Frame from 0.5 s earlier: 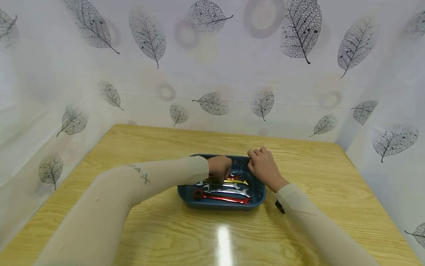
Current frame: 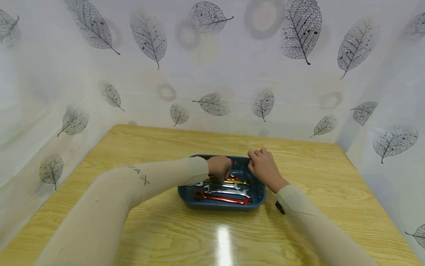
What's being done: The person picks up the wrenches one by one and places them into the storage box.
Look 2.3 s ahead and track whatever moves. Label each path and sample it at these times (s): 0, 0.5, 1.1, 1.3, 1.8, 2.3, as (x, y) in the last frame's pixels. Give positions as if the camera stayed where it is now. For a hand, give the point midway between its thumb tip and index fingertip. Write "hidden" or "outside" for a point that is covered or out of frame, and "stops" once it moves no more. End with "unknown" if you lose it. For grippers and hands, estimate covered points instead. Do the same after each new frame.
left hand: (223, 182) (223, 182) (225, 182) (226, 181) (229, 176) (231, 166)

